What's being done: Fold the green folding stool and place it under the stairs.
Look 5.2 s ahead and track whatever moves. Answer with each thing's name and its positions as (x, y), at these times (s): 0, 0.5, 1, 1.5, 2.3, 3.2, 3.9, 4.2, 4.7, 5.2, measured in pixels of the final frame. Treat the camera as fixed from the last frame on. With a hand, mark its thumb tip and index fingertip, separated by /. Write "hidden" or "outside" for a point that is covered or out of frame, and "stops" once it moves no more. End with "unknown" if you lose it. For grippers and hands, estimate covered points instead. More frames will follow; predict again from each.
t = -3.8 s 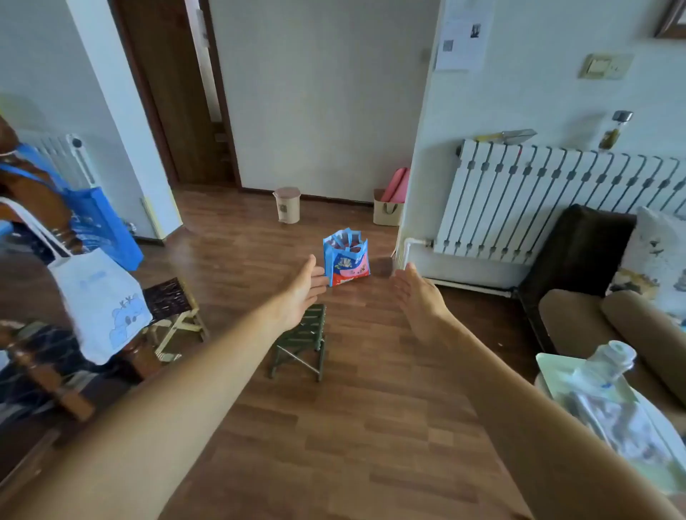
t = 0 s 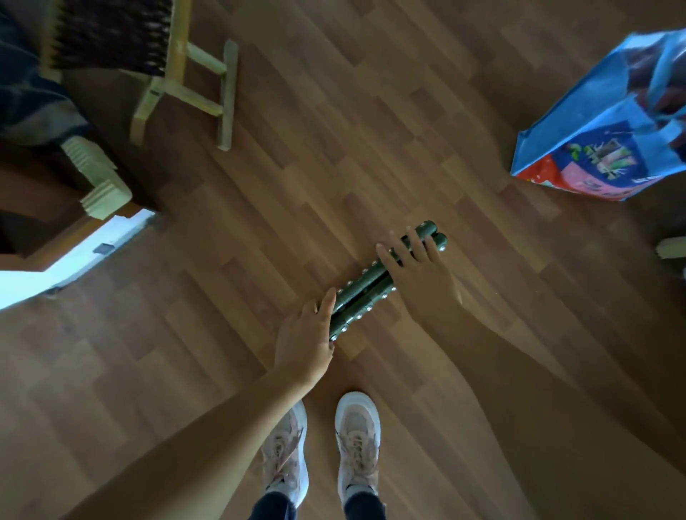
green folding stool: (375, 287) (353, 288) (213, 312) (18, 473) outside outside outside outside outside outside
right hand: (403, 280)/(384, 239) (383, 281)/(368, 260) (81, 342)/(79, 301) outside outside outside outside outside outside outside

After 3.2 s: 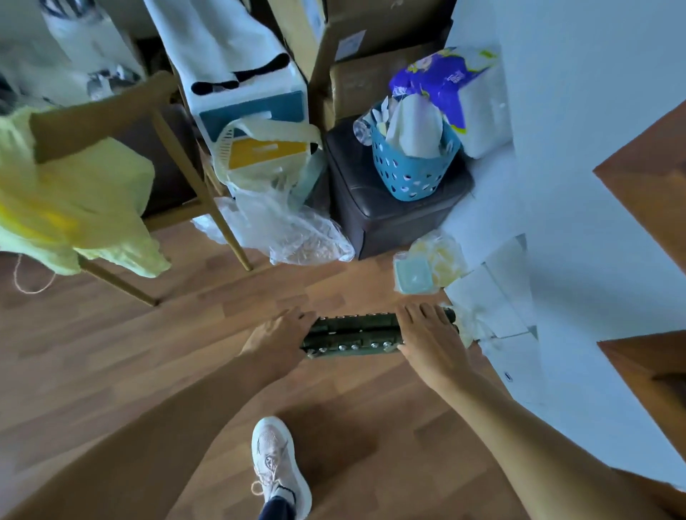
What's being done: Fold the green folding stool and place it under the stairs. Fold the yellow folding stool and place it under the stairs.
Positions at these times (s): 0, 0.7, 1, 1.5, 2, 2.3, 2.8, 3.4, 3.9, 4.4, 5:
green folding stool: (368, 332) (363, 286) (364, 282) (363, 273) (361, 265) (362, 261) (363, 254) (363, 254) (363, 254) hidden hidden
left hand: (302, 345)/(318, 313) (320, 244)/(333, 234) (325, 236)/(338, 225) (327, 224)/(339, 203) (333, 224)/(343, 196) (339, 233)/(346, 203) (357, 237)/(352, 217) outside/(670, 380) unknown
right hand: (407, 338)/(403, 312) (388, 257)/(392, 238) (387, 247)/(390, 233) (388, 236)/(394, 217) (385, 233)/(393, 211) (384, 240)/(396, 215) (417, 260)/(447, 238) outside unknown

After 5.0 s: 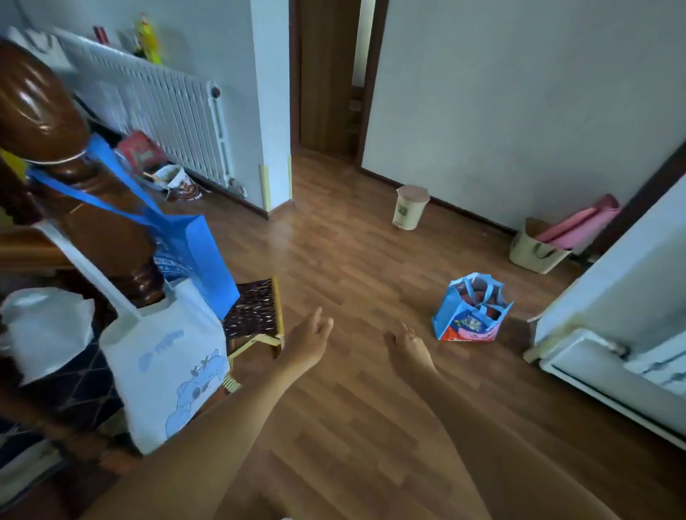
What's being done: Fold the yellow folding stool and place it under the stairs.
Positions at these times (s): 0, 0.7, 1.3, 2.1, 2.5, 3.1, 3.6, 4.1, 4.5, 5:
yellow folding stool with dark woven seat: (253, 317) (253, 317) (253, 317) (253, 317) (252, 313) (256, 311) (258, 306) (264, 309) (269, 301) (276, 300)
left hand: (330, 317)/(320, 306) (334, 237)/(324, 237) (291, 232)/(286, 237) (240, 273)/(234, 278) (231, 299)/(222, 306) (230, 304)/(224, 313) (266, 304)/(243, 298) (269, 306)/(252, 300) (277, 297)/(254, 294) (291, 292)/(266, 292)
right hand: (389, 334)/(391, 326) (374, 244)/(378, 242) (335, 224)/(333, 220) (282, 262)/(281, 265) (271, 288)/(274, 292) (270, 283)/(266, 286) (265, 280)/(262, 278) (269, 282)/(252, 282) (273, 271)/(257, 273) (281, 265)/(262, 268)

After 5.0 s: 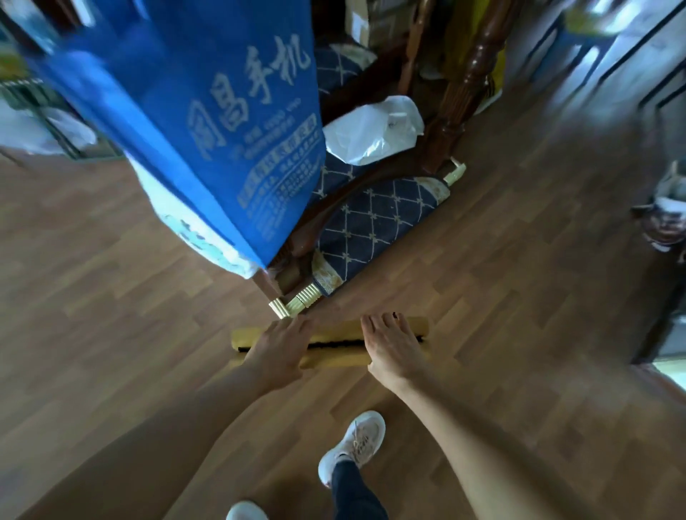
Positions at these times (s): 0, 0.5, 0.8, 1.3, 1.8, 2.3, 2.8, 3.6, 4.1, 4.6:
yellow folding stool with dark woven seat: (333, 343) (155, 395) (42, 398) outside outside outside outside (17, 109) (63, 132) (74, 143)
left hand: (305, 364)/(314, 320) (49, 478)/(63, 409) outside outside outside outside outside outside outside/(5, 78) (9, 107)/(20, 90)
right hand: (376, 354)/(365, 315) (160, 431)/(135, 383) (29, 432)/outside outside outside outside outside outside (37, 89)/(37, 80) (50, 100)/(51, 90)

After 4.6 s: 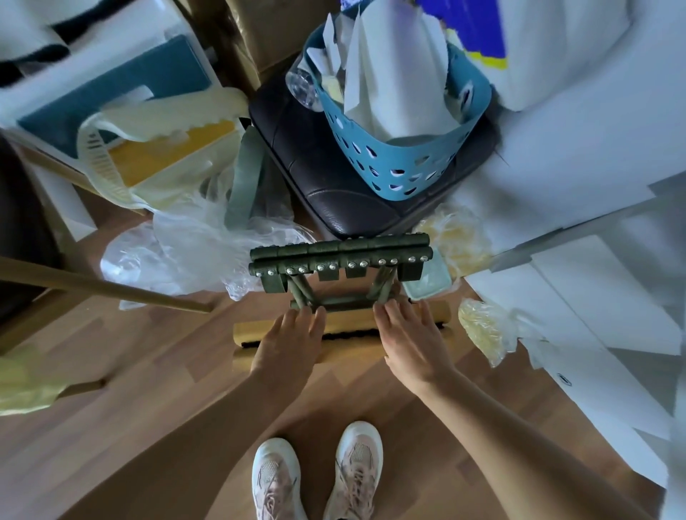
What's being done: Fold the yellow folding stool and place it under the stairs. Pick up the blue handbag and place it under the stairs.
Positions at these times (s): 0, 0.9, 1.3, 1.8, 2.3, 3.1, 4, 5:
yellow folding stool with dark woven seat: (343, 333) (342, 307) (342, 304) (354, 331) (354, 331) (354, 331) hidden hidden
left hand: (303, 360)/(316, 305) (286, 339)/(302, 293) (301, 323)/(299, 279) unknown
right hand: (396, 344)/(385, 303) (399, 319)/(388, 288) (379, 334)/(388, 295) unknown

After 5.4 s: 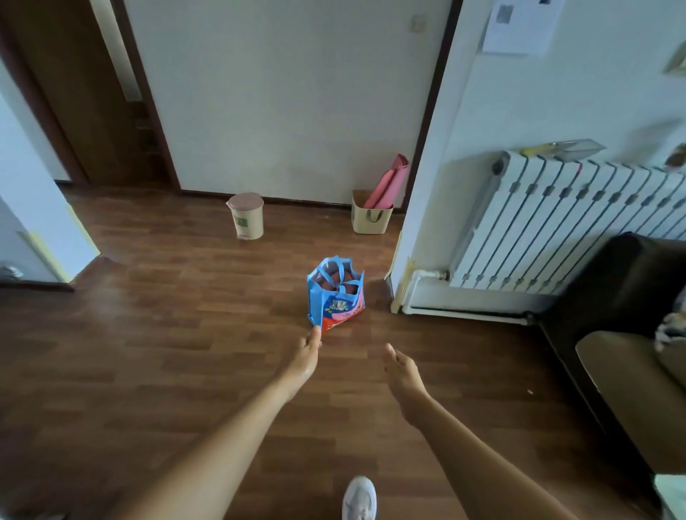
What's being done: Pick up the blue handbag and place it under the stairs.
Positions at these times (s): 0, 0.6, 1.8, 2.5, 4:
blue handbag with red and pink print: (336, 293) (336, 293) (336, 293) (335, 293) (339, 255)
left hand: (317, 327)/(326, 339) (349, 247)/(356, 258) (332, 243)/(330, 248) (328, 274)/(332, 270) (334, 220)/(339, 224)
right hand: (387, 343)/(381, 364) (400, 246)/(394, 252) (352, 252)/(348, 252) (339, 285)/(345, 287) (353, 230)/(349, 228)

